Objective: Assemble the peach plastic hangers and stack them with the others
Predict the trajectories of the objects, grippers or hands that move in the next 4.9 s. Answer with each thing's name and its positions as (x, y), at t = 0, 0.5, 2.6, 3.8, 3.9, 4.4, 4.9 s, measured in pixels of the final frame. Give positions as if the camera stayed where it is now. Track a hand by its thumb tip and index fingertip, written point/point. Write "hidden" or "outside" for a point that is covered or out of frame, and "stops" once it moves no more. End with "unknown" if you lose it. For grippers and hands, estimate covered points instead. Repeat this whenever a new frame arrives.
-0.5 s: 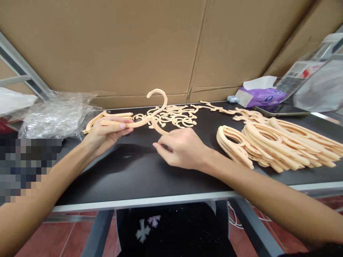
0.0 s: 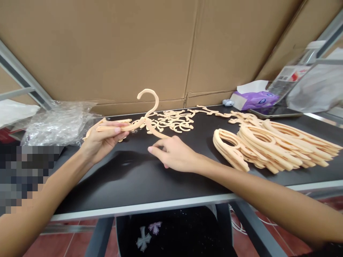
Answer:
peach plastic hanger with hook: (147, 121) (149, 123) (157, 146) (156, 146) (156, 145) (154, 148) (130, 155)
peach plastic hook piece: hidden hidden hidden (165, 117) (181, 109) (189, 92) (170, 117)
left hand: (125, 131)/(124, 126) (127, 133)/(127, 129) (146, 161)/(148, 155) (142, 157)/(146, 151) (146, 154)/(148, 148) (181, 148)/(181, 148) (162, 156)/(167, 157)
right hand: (150, 148)/(155, 159) (155, 131)/(163, 131) unknown

